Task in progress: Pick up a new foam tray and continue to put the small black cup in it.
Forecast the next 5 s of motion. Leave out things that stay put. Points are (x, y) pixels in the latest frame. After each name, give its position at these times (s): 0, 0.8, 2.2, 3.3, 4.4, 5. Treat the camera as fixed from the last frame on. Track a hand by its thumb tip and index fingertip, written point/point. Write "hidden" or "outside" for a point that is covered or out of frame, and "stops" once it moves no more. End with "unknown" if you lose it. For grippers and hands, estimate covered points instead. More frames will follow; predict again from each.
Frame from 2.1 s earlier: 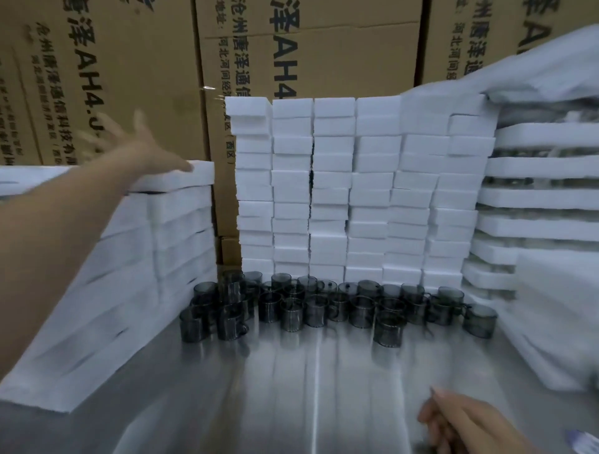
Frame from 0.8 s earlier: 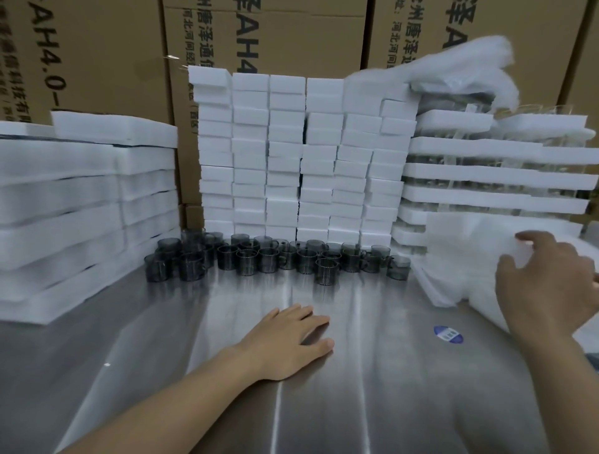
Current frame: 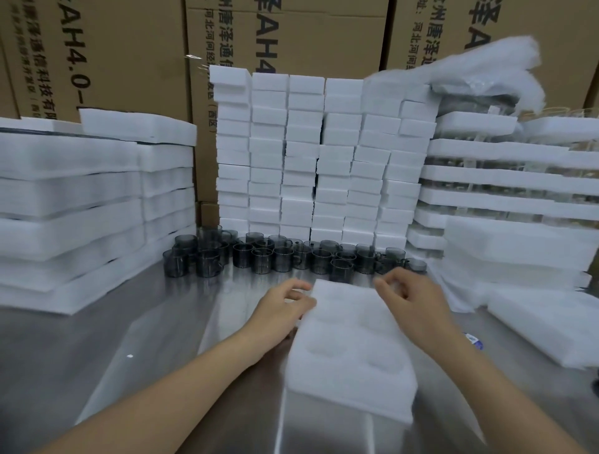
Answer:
white foam tray with six holes: (352, 344) (331, 318) (338, 340) (335, 344) (335, 344) (316, 378)
small black glass cup: (209, 263) (211, 260) (272, 213) (345, 252) (339, 258) (309, 277)
left hand: (312, 296)/(313, 285) (227, 274)/(214, 262) (262, 196)/(292, 225) (337, 226)/(346, 243) (342, 236)/(346, 249) (329, 261)/(296, 262)
right hand: (375, 279)/(380, 295) (391, 283)/(387, 309) (379, 288)/(367, 290) (371, 243)/(345, 259) (363, 252)/(342, 269) (338, 312)/(375, 328)

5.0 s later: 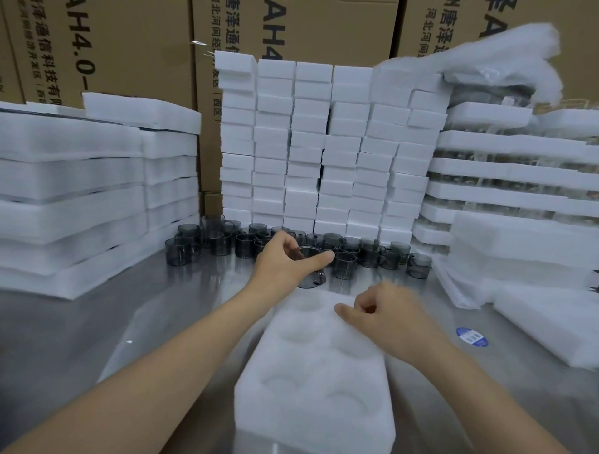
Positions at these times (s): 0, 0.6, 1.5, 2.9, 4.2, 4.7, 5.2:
white foam tray with six holes: (315, 370) (319, 305) stops
small black glass cup: (311, 268) (340, 285) (349, 295) (343, 281) stops
small black glass cup: (343, 265) (343, 265) (343, 265) (349, 259) (336, 197) (328, 191) (328, 189)
left hand: (332, 252)/(299, 253) (355, 289)/(332, 251) (350, 278)/(340, 288) (330, 263)/(330, 260) (330, 189)/(345, 209) (319, 180)/(330, 190) (318, 174)/(326, 190)
right hand: (340, 304)/(378, 321) (337, 303)/(339, 257) (333, 300)/(340, 274) (352, 267)/(356, 266) (333, 220)/(345, 183) (333, 193)/(324, 197) (344, 201)/(326, 200)

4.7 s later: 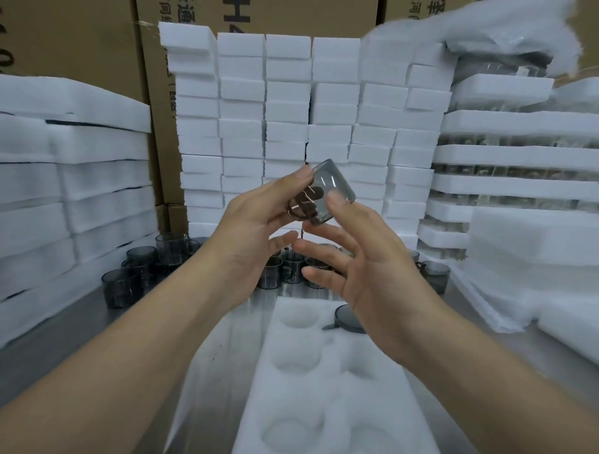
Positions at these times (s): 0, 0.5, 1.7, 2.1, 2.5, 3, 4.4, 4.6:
white foam tray with six holes: (332, 388) (332, 388) (338, 397) (338, 398) (342, 406) stops
small black glass cup: (323, 192) (321, 190) (303, 304) (297, 309) (313, 316) hidden hidden hidden
small black glass cup: hidden hidden (345, 274) (345, 274) (345, 274) (349, 280) (361, 244) (365, 235)
left hand: (310, 175)/(326, 191) (307, 166)/(320, 191) (318, 321)/(309, 291) (316, 326)/(300, 294) (360, 330)/(341, 287) (365, 326)/(344, 296) (360, 261)/(331, 205) (372, 242)/(355, 233)
right hand: (335, 193)/(317, 201) (352, 206)/(322, 206) (355, 278)/(341, 307) (358, 280)/(341, 312) (353, 281)/(349, 263) (350, 285)/(357, 278) (373, 276)/(374, 241) (377, 276)/(405, 206)

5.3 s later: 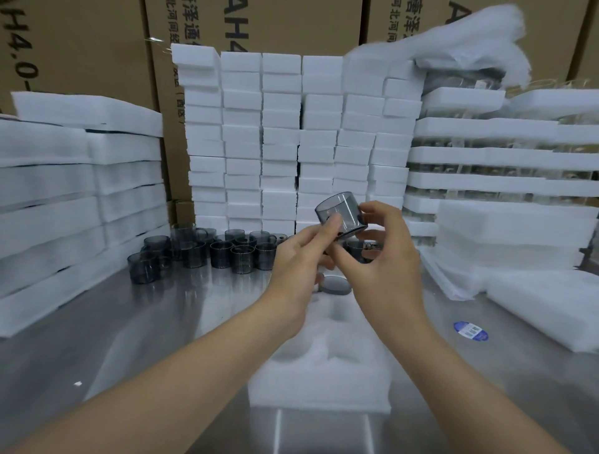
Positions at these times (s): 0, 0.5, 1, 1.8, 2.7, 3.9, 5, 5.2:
small black glass cup: (341, 215) (324, 229) (325, 227) (332, 225) (340, 254) (298, 288) (306, 297) (305, 301)
left hand: (337, 215)/(348, 237) (306, 213)/(332, 228) (293, 202)/(333, 227) (299, 204)/(320, 222) (327, 226)/(338, 227) (313, 288)/(310, 279) (339, 307)/(349, 277) (342, 310)/(341, 274)
right hand: (328, 241)/(357, 208) (347, 225)/(315, 245) (315, 243)/(329, 235) (334, 226)/(330, 241) (361, 231)/(327, 271) (352, 285)/(350, 285) (353, 283)/(344, 288) (351, 283)/(344, 288)

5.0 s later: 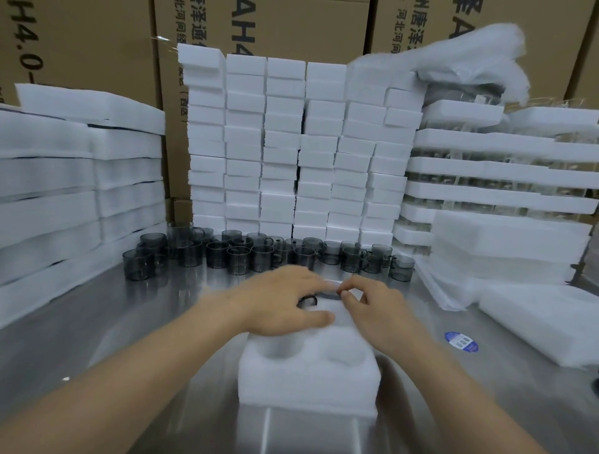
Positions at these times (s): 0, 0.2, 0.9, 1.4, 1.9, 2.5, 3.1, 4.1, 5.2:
small black glass cup: (299, 301) (299, 305) hidden hidden hidden (283, 309) stops
small black glass cup: (402, 268) (402, 268) (396, 266) (397, 266) (390, 287) (338, 230) (296, 218) (336, 229) (313, 244)
left hand: (332, 313)/(343, 282) (335, 315)/(336, 280) (352, 318)/(348, 285) (352, 317)/(349, 287) (330, 298)/(332, 282) (321, 251)/(309, 214) (289, 213)/(332, 245) (309, 211)/(330, 234) (313, 221)/(316, 235)
right hand: (347, 289)/(338, 293) (345, 289)/(338, 294) (382, 281)/(389, 263) (395, 265)/(397, 272) (383, 291)/(390, 296) (341, 260)/(337, 249) (319, 263)/(340, 199) (339, 232)/(319, 241) (327, 238)/(316, 243)

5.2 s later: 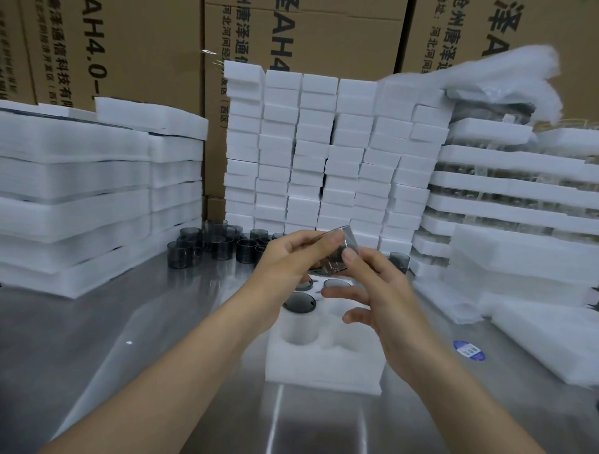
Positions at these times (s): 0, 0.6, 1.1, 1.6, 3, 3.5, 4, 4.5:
small black glass cup: (337, 250) (336, 279) (344, 297) (344, 299) hidden hidden hidden hidden
small black glass cup: (214, 232) (214, 232) (214, 232) (214, 232) (214, 232) (209, 244) (297, 211) (318, 211)
left hand: (337, 230)/(338, 241) (349, 277)/(337, 262) (338, 279)/(350, 276) (328, 293)/(338, 285) (231, 245)/(223, 216) (228, 249)/(220, 247) (310, 222)/(281, 184) (339, 228)/(307, 186)
right hand: (349, 245)/(339, 249) (327, 299)/(332, 258) (340, 301)/(343, 298) (344, 299)/(346, 270) (320, 321)/(315, 286) (317, 322)/(316, 288) (312, 317)/(313, 303) (314, 316)/(312, 301)

